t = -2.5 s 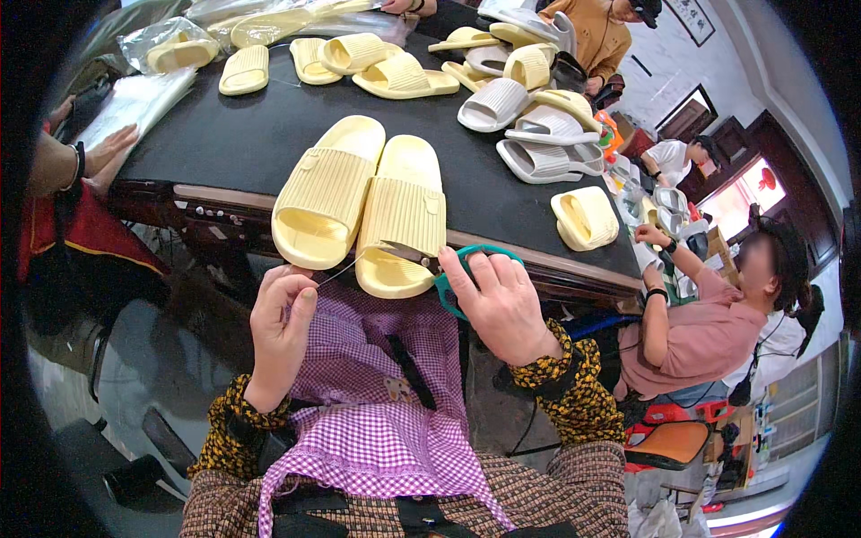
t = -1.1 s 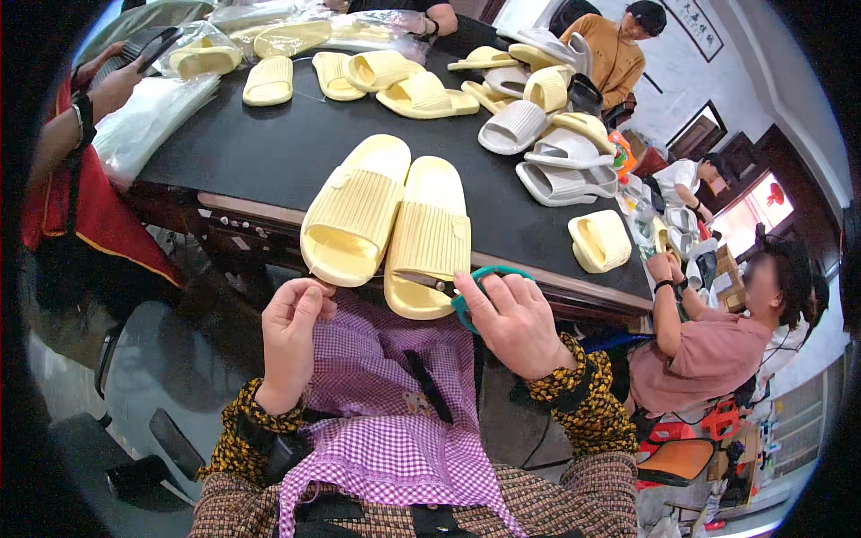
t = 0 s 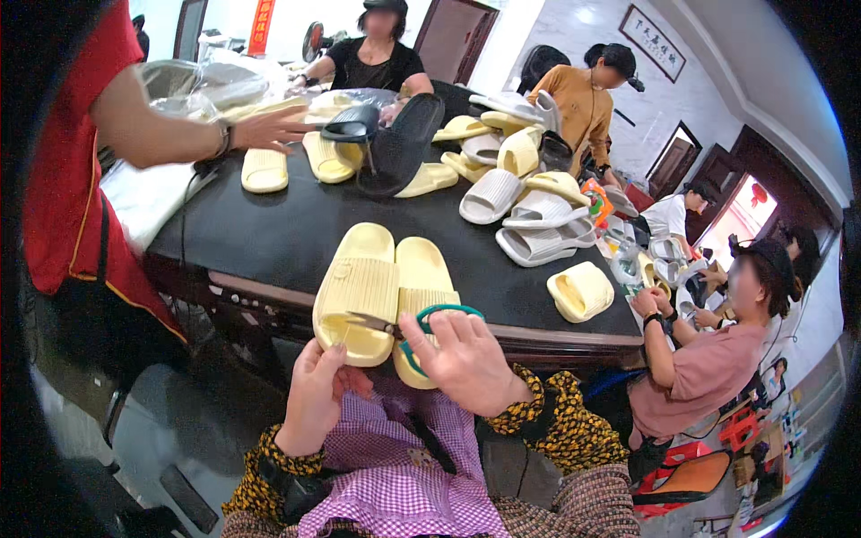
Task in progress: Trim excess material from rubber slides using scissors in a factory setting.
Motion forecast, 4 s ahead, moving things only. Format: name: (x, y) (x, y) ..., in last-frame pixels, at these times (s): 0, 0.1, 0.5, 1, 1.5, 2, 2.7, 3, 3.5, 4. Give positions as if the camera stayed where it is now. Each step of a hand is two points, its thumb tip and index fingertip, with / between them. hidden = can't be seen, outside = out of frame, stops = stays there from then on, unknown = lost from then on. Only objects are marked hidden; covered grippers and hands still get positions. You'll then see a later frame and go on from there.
green-handled scissors: (408, 331) (405, 334) (408, 320) (483, 326) (484, 340) (497, 302) (592, 289) (561, 266) (454, 288) (474, 280)
yellow rubber slide: (358, 293) (358, 294) (359, 294) (359, 294) (375, 281) (418, 219) (572, 213) stops
yellow rubber slide: (425, 296) (425, 296) (425, 296) (424, 313) (430, 302) (450, 252) (584, 255) stops
black rubber slide: (401, 145) (401, 145) (401, 145) (401, 145) (401, 145) (401, 145) (401, 145) (401, 145) (404, 169) (398, 172)
left hand: (338, 343)/(352, 338) (337, 345)/(353, 339) (337, 348)/(350, 343) (338, 351)/(347, 341) (353, 349)/(360, 336) (383, 276)/(388, 262) (420, 197)/(412, 200) (346, 175)/(348, 162) (340, 186)/(346, 168) (337, 196)/(337, 191)
right hand: (430, 353)/(409, 314) (427, 356)/(406, 317) (429, 341)/(417, 300) (476, 340)/(492, 309) (470, 349)/(478, 329) (481, 310)/(496, 292) (589, 287)/(589, 280) (560, 258)/(552, 249) (445, 298)/(444, 275) (468, 293)/(466, 266)

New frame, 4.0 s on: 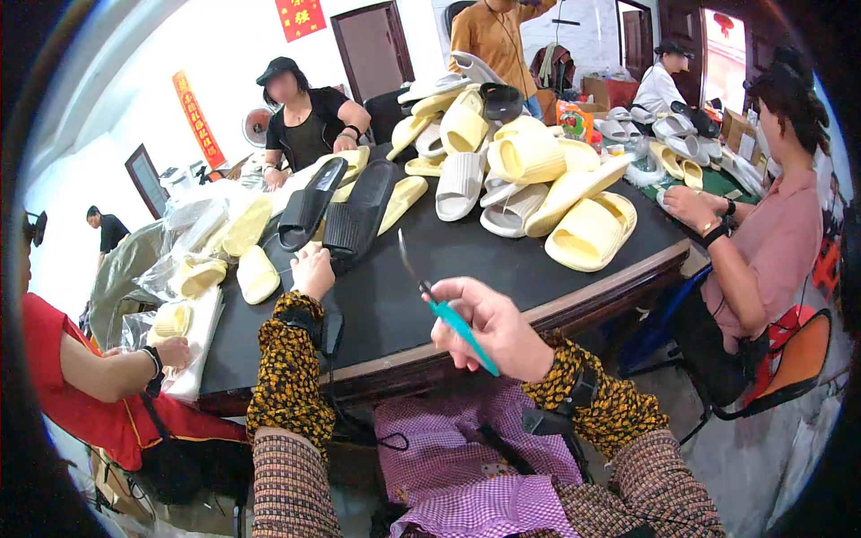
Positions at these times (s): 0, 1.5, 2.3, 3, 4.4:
green-handled scissors: (440, 308) (432, 418) (478, 369) (520, 388) (513, 379)
black rubber slide: (309, 204) (367, 320) (367, 320) (367, 320) (362, 367)
black rubber slide: (359, 215) (426, 332) (426, 332) (426, 332) (413, 320)
thin white string: hidden (372, 373) (293, 382) hidden hidden
left hand: (324, 265)/(323, 260) (372, 396)/(382, 399) (253, 432)/(263, 432) (309, 448)/(307, 436) (370, 312)/(374, 316)
right hand: (435, 328)/(428, 294) (432, 430)/(421, 422) (469, 399)/(460, 363) (511, 405)/(512, 377) (505, 397)/(505, 363)

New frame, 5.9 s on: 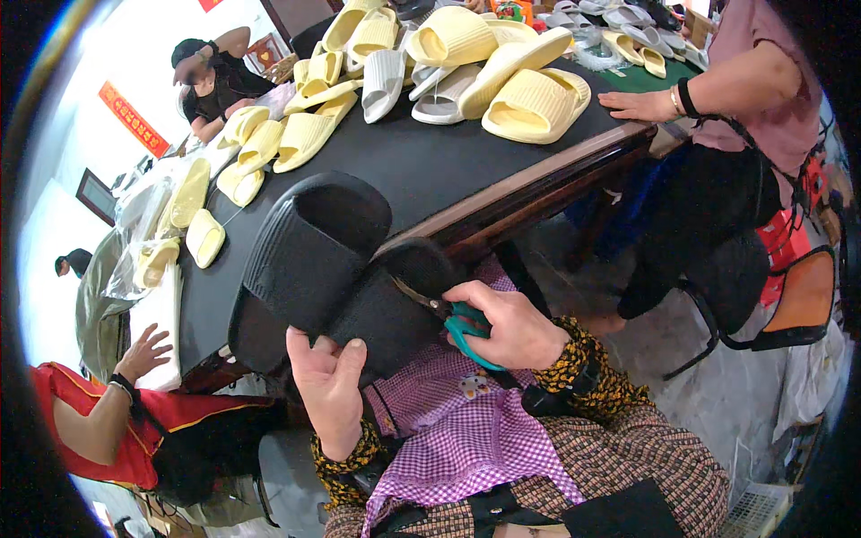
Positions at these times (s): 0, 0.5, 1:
black rubber slide: (387, 312) (395, 337) (393, 354)
black rubber slide: (307, 265) (328, 276) (339, 283)
left hand: (358, 342)/(311, 302) (371, 350)/(330, 321) (385, 360)/(355, 329)
right hand: (453, 334)/(451, 297) (448, 322)/(449, 277) (440, 325)/(439, 281)

